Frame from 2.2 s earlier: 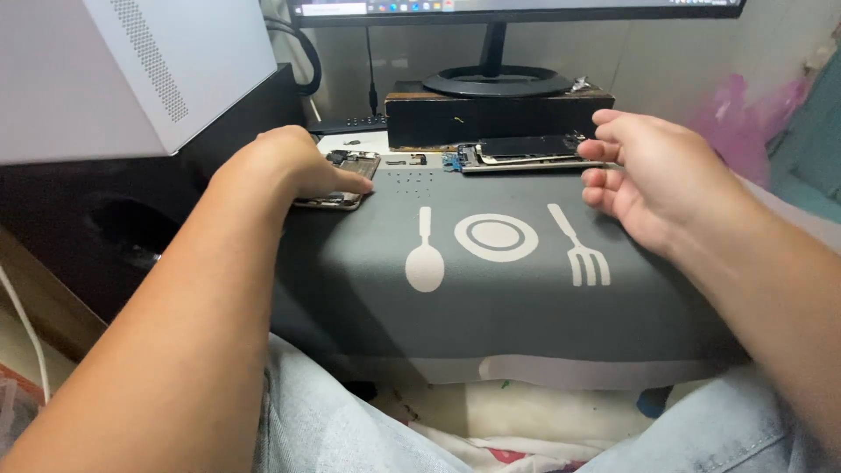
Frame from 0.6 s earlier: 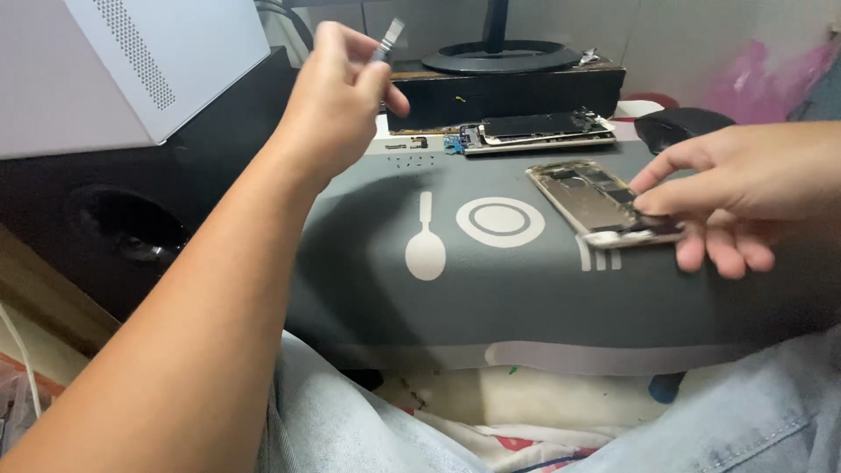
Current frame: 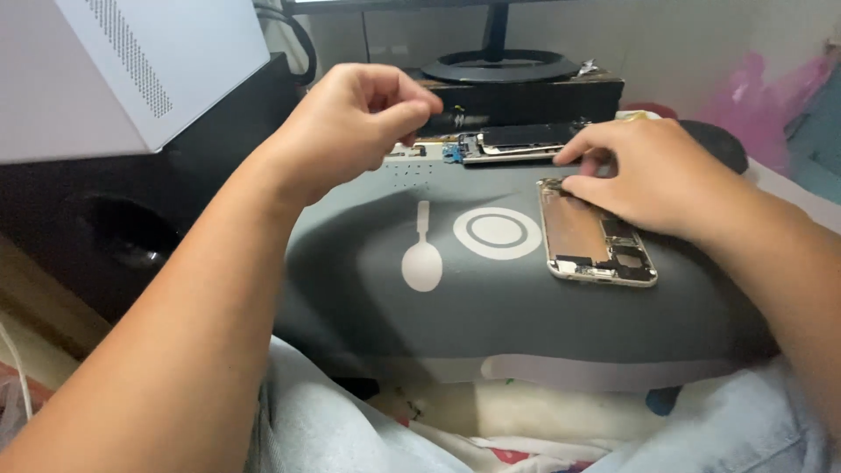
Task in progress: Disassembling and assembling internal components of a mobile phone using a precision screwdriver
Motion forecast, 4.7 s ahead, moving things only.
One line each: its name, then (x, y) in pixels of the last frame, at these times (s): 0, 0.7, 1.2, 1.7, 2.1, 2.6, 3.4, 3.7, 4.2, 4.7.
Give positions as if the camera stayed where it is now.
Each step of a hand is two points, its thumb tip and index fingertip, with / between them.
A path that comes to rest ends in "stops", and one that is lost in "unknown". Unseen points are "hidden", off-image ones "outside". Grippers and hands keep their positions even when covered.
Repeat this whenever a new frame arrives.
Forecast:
opened phone chassis: (594, 233) (545, 205) (549, 209) (547, 209) (551, 207) (552, 207) (554, 207) (552, 207) (542, 210) (542, 211)
black precision screwdriver: (427, 122) (422, 108) (443, 125) (454, 131) (488, 114) (487, 113) (485, 111) (473, 96) (333, 101) (322, 103)
left hand: (423, 104)/(436, 123) (436, 101)/(423, 91) (450, 105)/(443, 88) (462, 112)/(455, 89) (492, 114)/(507, 47) (501, 107)/(497, 42) (491, 126)/(497, 40) (482, 123)/(465, 10) (349, 103)/(334, 103) (335, 96)/(314, 97)
right hand: (568, 186)/(559, 170) (517, 229)/(511, 188) (513, 231)/(495, 208) (512, 232)/(497, 207) (514, 232)/(495, 207) (514, 231)/(498, 208) (515, 230)/(496, 206) (515, 230)/(497, 206) (500, 234)/(490, 215) (502, 232)/(489, 214)

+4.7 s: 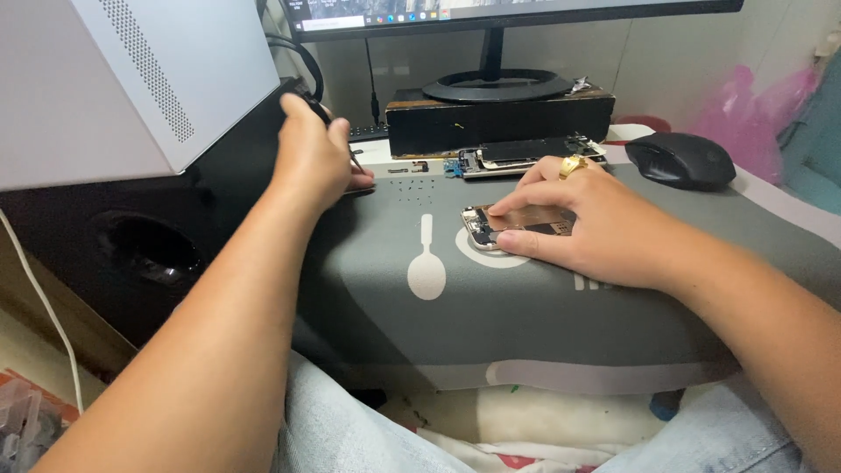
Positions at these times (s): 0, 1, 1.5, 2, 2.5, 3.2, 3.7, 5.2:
opened phone chassis: (537, 222) (544, 212) (544, 212) (546, 213) (545, 212) (544, 212) (525, 227) (500, 232)
black precision screwdriver: (328, 125) (468, 140) (492, 133) (489, 132) (490, 130) (451, 109) (336, 130) (327, 112)
left hand: (340, 118)/(321, 120) (484, 154)/(461, 84) (477, 158)/(506, 70) (489, 140)/(501, 69) (489, 143)/(501, 68) (465, 122)/(433, 34) (343, 125)/(332, 129) (337, 104)/(326, 106)
right hand: (499, 242)/(488, 226) (504, 231)/(502, 213) (503, 229)/(501, 213) (504, 230)/(502, 210) (504, 228)/(499, 209) (505, 228)/(499, 208) (493, 220)/(479, 213) (481, 217)/(506, 230)

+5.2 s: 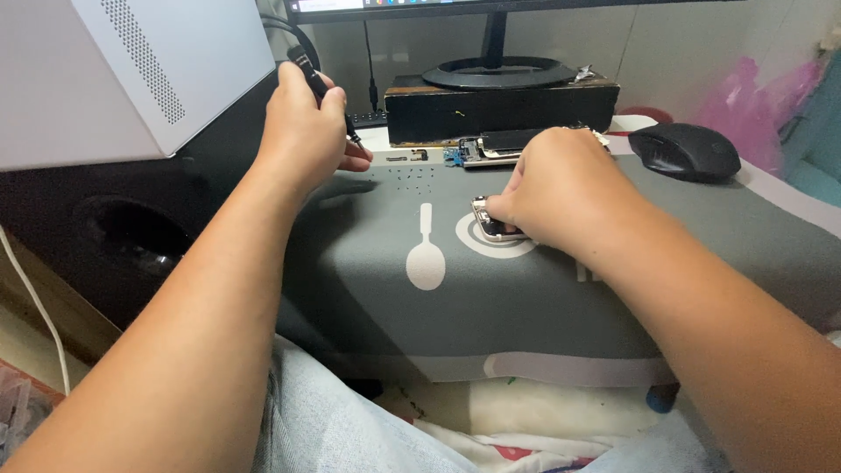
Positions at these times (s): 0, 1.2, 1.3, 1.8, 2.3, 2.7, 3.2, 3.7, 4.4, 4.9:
opened phone chassis: (502, 223) (553, 214) (553, 214) (553, 214) (553, 210) stops
black precision screwdriver: (326, 97) (461, 134) (461, 137) (329, 143) (336, 151) (333, 76) (421, 111) (442, 122) (455, 127) (470, 126)
small dark metal bracket: hidden (510, 161) (508, 164) (363, 164) (369, 168) stops
left hand: (336, 89)/(324, 91) (498, 161)/(503, 162) (500, 168)/(498, 163) (354, 162)/(352, 166) (360, 158)/(346, 174) (351, 71)/(368, 98) (435, 100)/(421, 70) (457, 115)/(429, 57) (474, 125)/(449, 70) (483, 134)/(480, 58)
right hand: (483, 208)/(508, 222) (521, 158)/(521, 185) (518, 164)/(517, 188) (551, 180)/(535, 180) (530, 246)/(515, 198) (540, 240)/(529, 196) (531, 233)/(518, 204) (510, 230)/(502, 216) stops

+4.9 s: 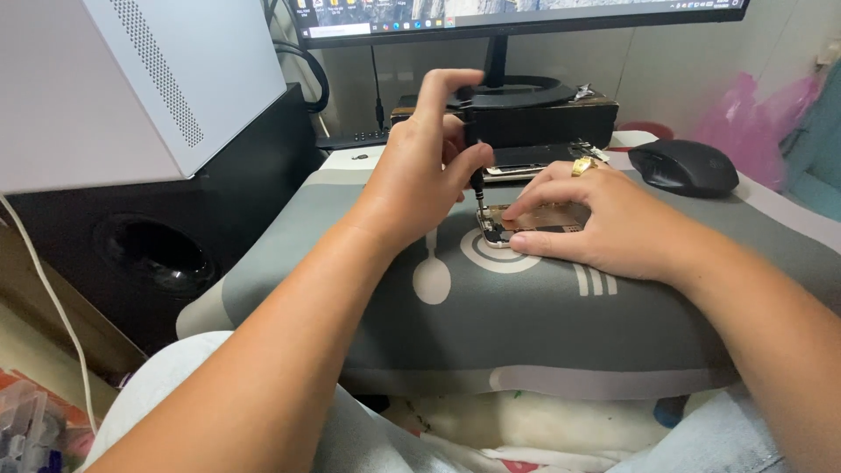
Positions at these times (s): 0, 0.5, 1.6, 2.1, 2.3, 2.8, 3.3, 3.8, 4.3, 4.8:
black precision screwdriver: (472, 147) (482, 143) (481, 143) (425, 110) (345, 112) (336, 132) (361, 115) (456, 153) (471, 155) (502, 150)
left hand: (484, 154)/(481, 83) (475, 142)/(496, 75) (466, 154)/(496, 76) (445, 131)/(408, 49) (363, 120)/(354, 107) (349, 134)/(334, 133) (383, 122)/(368, 105) (470, 162)/(439, 88) (484, 170)/(462, 92) (496, 175)/(513, 79)

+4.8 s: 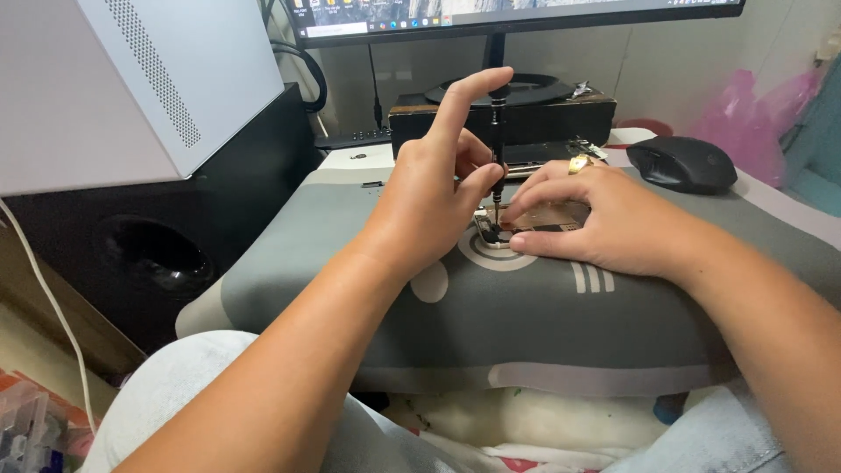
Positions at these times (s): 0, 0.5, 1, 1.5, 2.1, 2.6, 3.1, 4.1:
opened phone chassis: (549, 218) (550, 220) (550, 218) (549, 218) (549, 215) (530, 225) stops
black precision screwdriver: (498, 148) (497, 148) (497, 147) (493, 145) (485, 145) (341, 123) (327, 142) (488, 156)
left hand: (493, 173)/(508, 77) (501, 151)/(503, 81) (491, 156)/(502, 78) (492, 163)/(498, 78) (495, 173)/(479, 78) (357, 133)/(340, 112) (342, 145)/(321, 141) (500, 174)/(478, 92)
right hand: (512, 247)/(503, 232) (511, 247)/(503, 232) (510, 247)/(504, 232) (510, 247)/(504, 233) (525, 230)/(515, 233) (518, 219)/(526, 233) (513, 210)/(514, 222) (516, 210)/(513, 229)

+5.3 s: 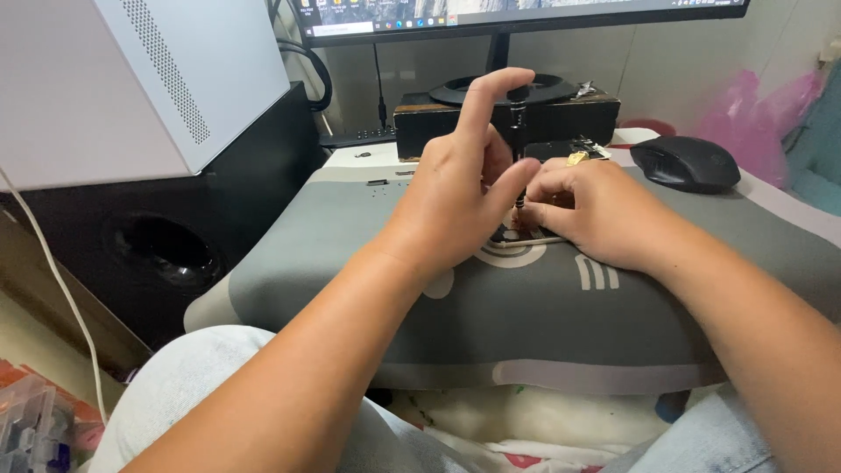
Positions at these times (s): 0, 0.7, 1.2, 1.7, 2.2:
black precision screwdriver: (519, 148) (523, 145) (518, 144) (517, 145) (496, 135)
left hand: (521, 172)/(529, 81) (521, 157)/(534, 79) (513, 162)/(526, 74) (516, 176)/(525, 77) (505, 157)/(485, 59)

